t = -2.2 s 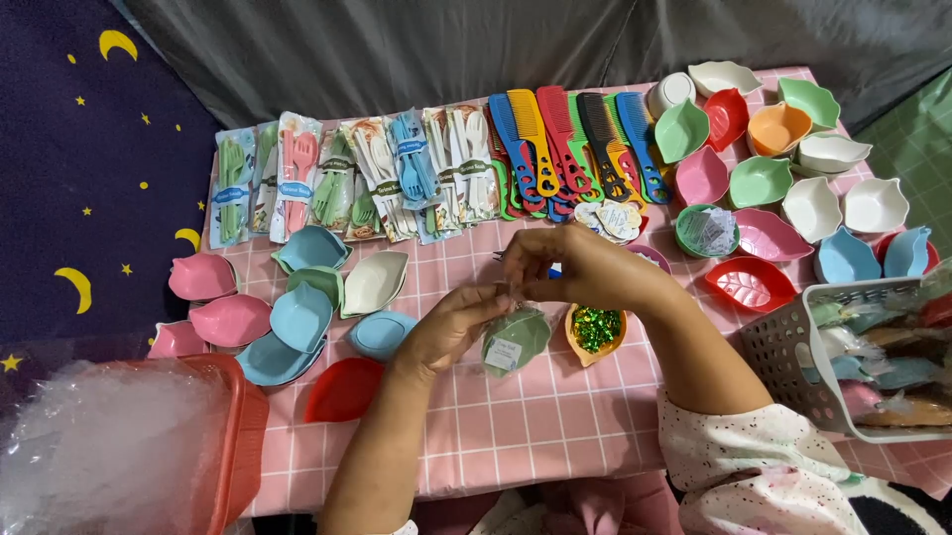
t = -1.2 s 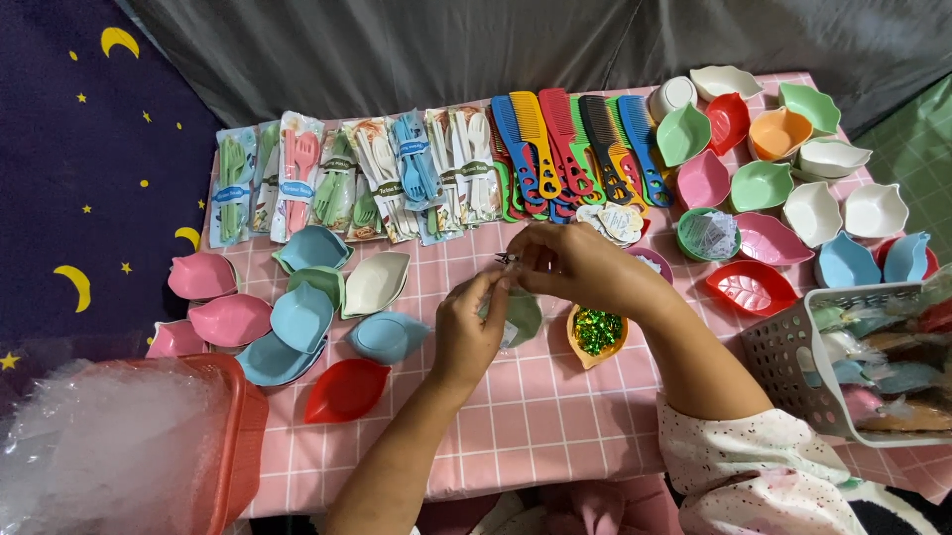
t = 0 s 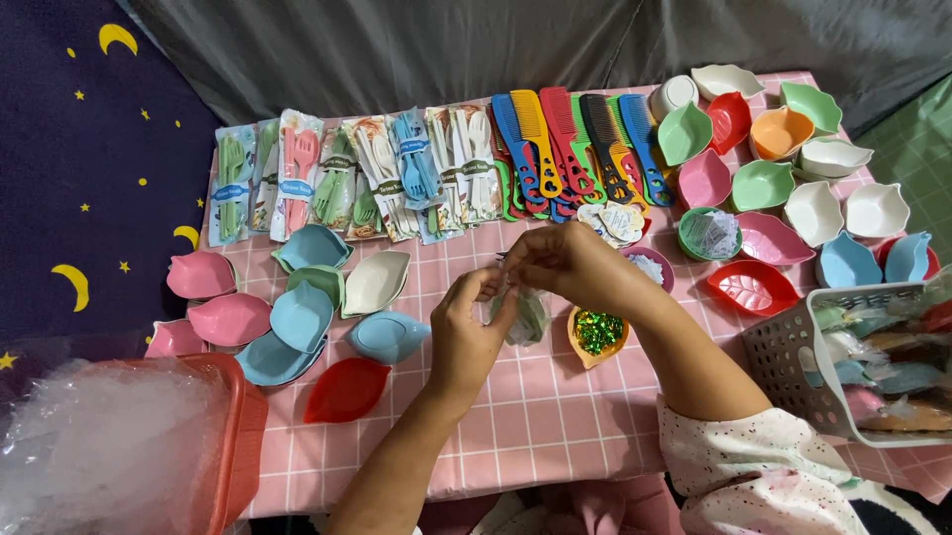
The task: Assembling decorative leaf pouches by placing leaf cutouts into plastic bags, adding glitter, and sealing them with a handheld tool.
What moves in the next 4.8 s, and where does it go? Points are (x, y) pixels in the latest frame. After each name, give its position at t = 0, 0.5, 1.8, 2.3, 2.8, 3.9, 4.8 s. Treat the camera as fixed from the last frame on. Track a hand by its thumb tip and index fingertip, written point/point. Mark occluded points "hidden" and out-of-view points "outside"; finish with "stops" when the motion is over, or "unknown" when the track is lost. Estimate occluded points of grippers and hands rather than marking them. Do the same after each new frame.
green leaf dish in clear plastic bag: (522, 317) (528, 320) (507, 314) (511, 332) (524, 316) (502, 310) (500, 309)
left hand: (514, 290)/(502, 272) (513, 288)/(500, 277) (491, 282)/(489, 278) (494, 284)/(493, 278) (495, 285)/(493, 281) (481, 279)/(479, 282) (488, 280)/(483, 265)
right hand: (517, 279)/(506, 277) (516, 278)/(492, 244) (505, 282)/(502, 279) (507, 279)/(497, 264) (508, 280)/(491, 247) (498, 290)/(495, 283) (496, 277)/(481, 269)

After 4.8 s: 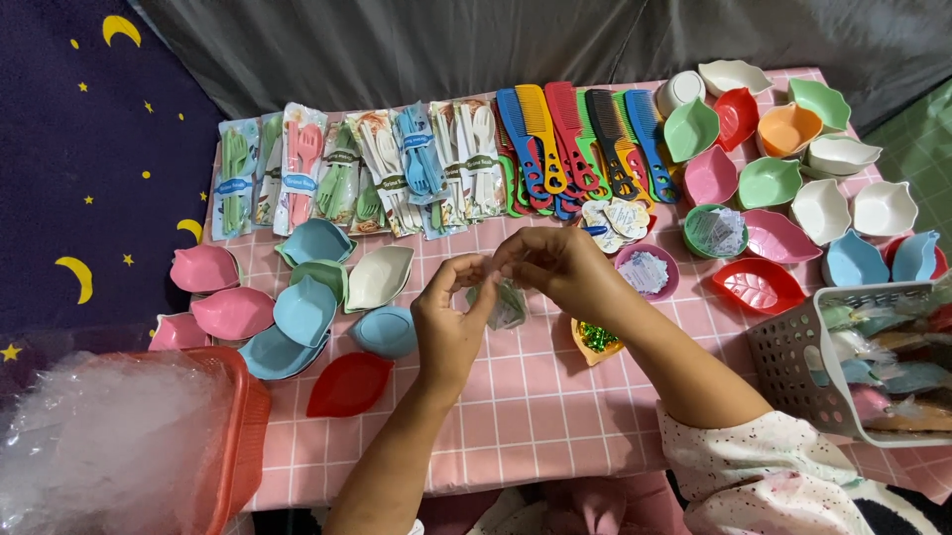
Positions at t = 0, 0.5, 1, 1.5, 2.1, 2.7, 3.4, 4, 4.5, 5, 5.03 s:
green leaf dish in clear plastic bag: (504, 305) (506, 313) (503, 302) (506, 319) (509, 319) (468, 277) (453, 289) (483, 314) (494, 308) (487, 312) (485, 314)
blue-handled cutting pliers: (577, 235) (577, 235) (577, 235) (577, 235) (577, 235) (577, 235) (577, 235) (571, 253) (567, 283) (590, 280) (593, 276)
left hand: (493, 276)/(487, 261) (482, 276)/(480, 272) (471, 272)/(487, 254) (497, 273)/(523, 267) (506, 278)/(513, 272) (421, 243)/(429, 241) (424, 237)/(431, 236) (485, 257)/(487, 257) (511, 257)/(509, 251) (512, 261)/(508, 256) (508, 263)/(505, 259)
right hand: (501, 273)/(486, 264) (496, 279)/(501, 272) (492, 270)/(500, 267) (502, 263)/(510, 270) (503, 263)/(505, 266) (472, 319)/(471, 237) (564, 301)/(560, 225) (566, 298)/(584, 239) (546, 290)/(547, 301) (550, 288)/(550, 287) (554, 285)/(553, 285)

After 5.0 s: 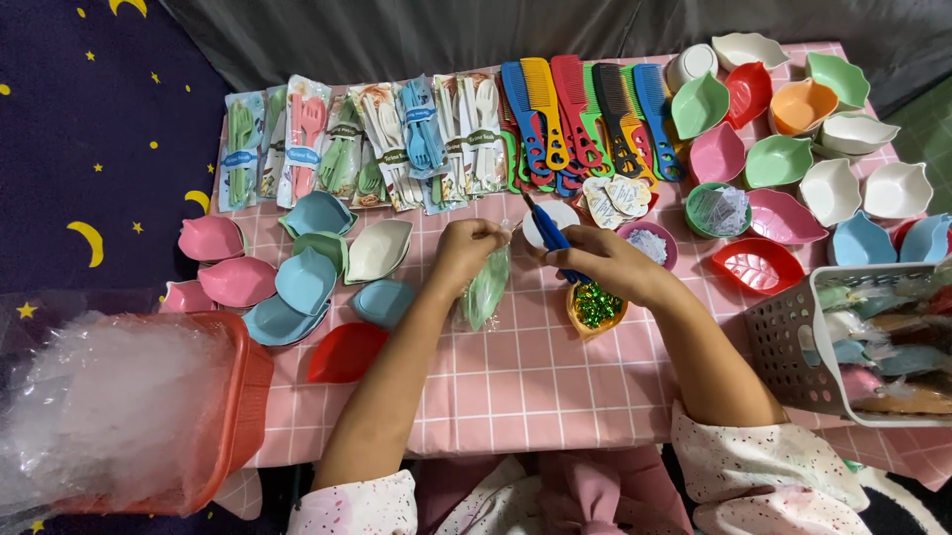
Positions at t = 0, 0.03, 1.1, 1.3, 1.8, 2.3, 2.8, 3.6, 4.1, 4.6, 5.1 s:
green leaf dish in clear plastic bag: (485, 287) (482, 288) (459, 286) (449, 283) (460, 287) (460, 283) (462, 280) (455, 278) (453, 280) (449, 282) (469, 266)
blue-handled cutting pliers: (550, 233) (554, 230) (518, 254) (521, 253) (517, 252) (513, 252) (516, 252) (513, 243) (511, 250) (510, 251) (524, 213)
gold twist tie: (513, 227) (512, 227) (493, 235) (493, 236) (494, 231) (495, 228) (495, 226) (489, 225) (488, 228) (482, 228) (481, 201)
left hand: (510, 236)/(507, 231) (506, 238)/(504, 234) (482, 240)/(482, 240) (470, 236)/(471, 235) (483, 243)/(482, 240) (481, 235)/(483, 233) (484, 229)/(484, 229) (474, 227)/(475, 227) (477, 229)/(476, 228) (472, 230)/(474, 227) (473, 215)/(475, 213)
right hand: (541, 259)/(543, 260) (545, 257)/(547, 258) (533, 263)/(543, 271) (532, 266)/(545, 274) (528, 268)/(540, 274) (527, 265)/(537, 273) (535, 264)/(540, 269) (535, 261)/(542, 271) (524, 275)/(540, 270) (529, 279)/(548, 272) (531, 244)/(575, 206)

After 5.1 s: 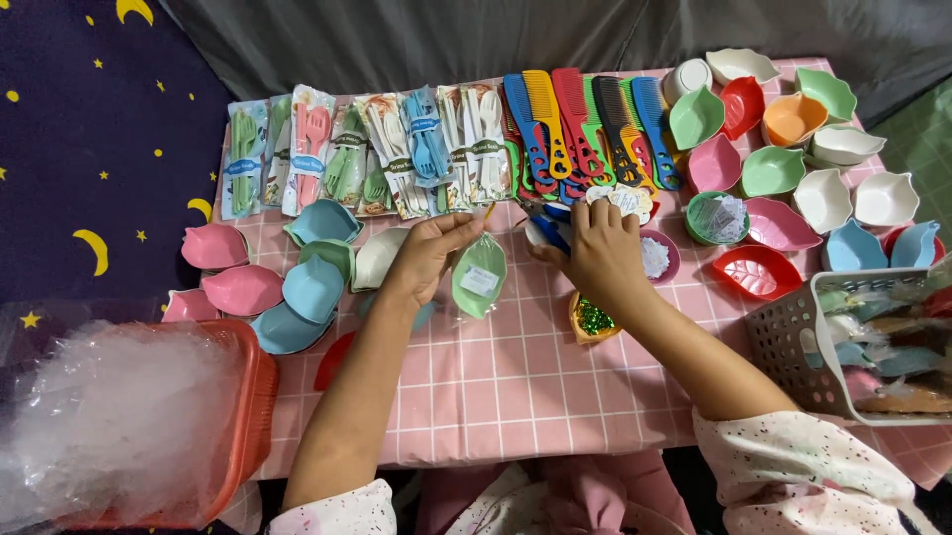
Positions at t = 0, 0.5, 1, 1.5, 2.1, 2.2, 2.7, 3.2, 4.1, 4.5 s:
green leaf dish in clear plastic bag: (478, 275) (497, 282) (530, 270) (544, 279) (545, 293) (543, 291) (536, 294) (521, 274) (533, 264) (549, 248)
blue-handled cutting pliers: (547, 223) (568, 220) stops
gold twist tie: (489, 211) (512, 220) (514, 226) hidden hidden hidden hidden hidden (538, 210) hidden
left hand: (482, 225)/(484, 222) (514, 232)/(516, 231) (503, 225)/(502, 225) (512, 237)/(515, 232) (519, 250)/(519, 238) (518, 249)/(519, 237) (522, 254)/(516, 235) (508, 238)/(503, 234) (530, 216)/(534, 212) (555, 216)/(555, 193)
right hand: (538, 253)/(581, 215) (517, 219)/(519, 212) (526, 235)/(522, 232) (524, 237)/(523, 234) (528, 247)/(529, 238) (525, 247)/(522, 241) (528, 255)/(523, 248) (525, 238)/(523, 237) (545, 209)/(534, 199) (550, 187)/(549, 183)

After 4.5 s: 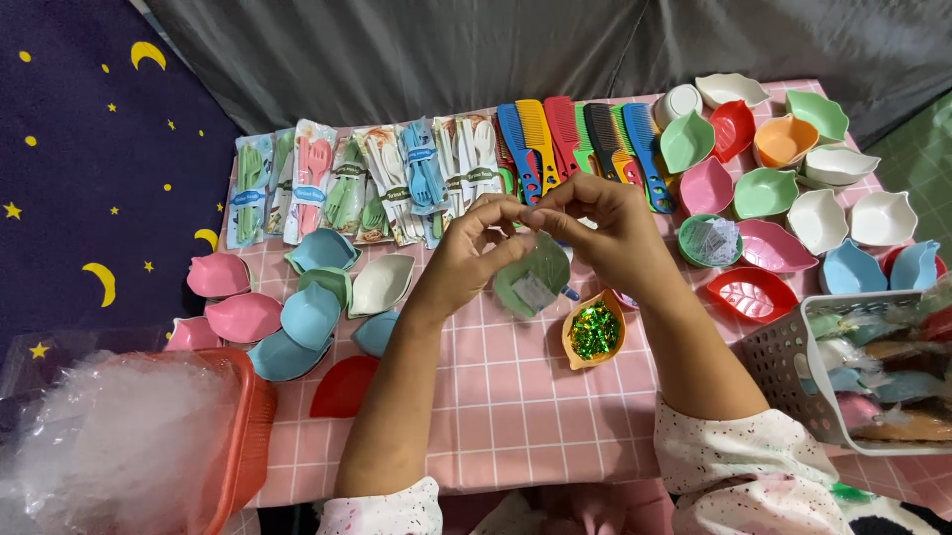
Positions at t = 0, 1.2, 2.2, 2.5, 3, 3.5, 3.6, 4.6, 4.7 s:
green leaf dish in clear plastic bag: (531, 276) (521, 262) (482, 388) (481, 378) (519, 192) (535, 238) (536, 241) (547, 233) (549, 233)
left hand: (537, 245)/(537, 223) (500, 215)/(511, 202) (499, 358)/(516, 360) (489, 343)/(497, 348) (480, 199)/(475, 190) (523, 162)/(529, 156) (517, 174)/(514, 172) (546, 181)/(532, 195) (551, 181)/(535, 193)
right hand: (530, 218)/(530, 213) (518, 223)/(514, 219) (526, 246)/(521, 238) (529, 247)/(527, 240) (552, 191)/(559, 154) (549, 225)/(536, 198) (550, 227)/(534, 197) (534, 209)/(544, 215) (536, 208)/(547, 211)

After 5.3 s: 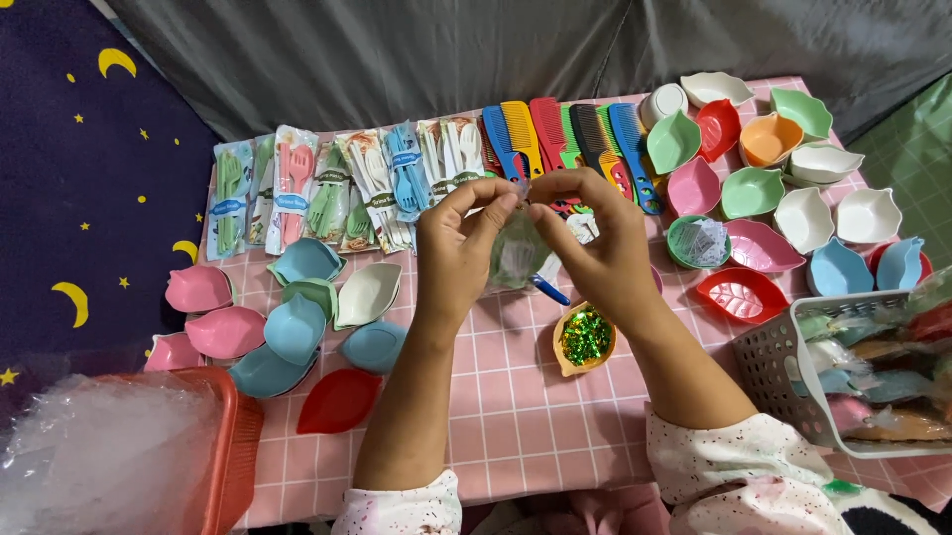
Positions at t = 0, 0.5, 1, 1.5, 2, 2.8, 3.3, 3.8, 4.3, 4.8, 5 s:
green leaf dish in clear plastic bag: (516, 248) (522, 255) (513, 235) (524, 260) (520, 238) (525, 245) (525, 246) (563, 211) (602, 208) (585, 232) (593, 236)
left hand: (512, 193)/(518, 188) (518, 191)/(527, 173) (544, 214)/(547, 204) (546, 226)/(549, 216) (539, 209)/(541, 204) (507, 184)/(522, 174) (510, 186)/(515, 176) (527, 205)/(518, 171) (587, 237)/(548, 203) (542, 251)/(539, 214) (552, 248)/(556, 218)
right hand: (533, 206)/(529, 188) (542, 196)/(541, 191) (538, 199)/(529, 188) (532, 209)/(531, 204) (552, 197)/(547, 186) (535, 213)/(534, 196) (507, 224)/(534, 207) (581, 178)/(603, 173) (647, 144)/(667, 163) (637, 196)/(636, 197) (642, 205)/(640, 205)

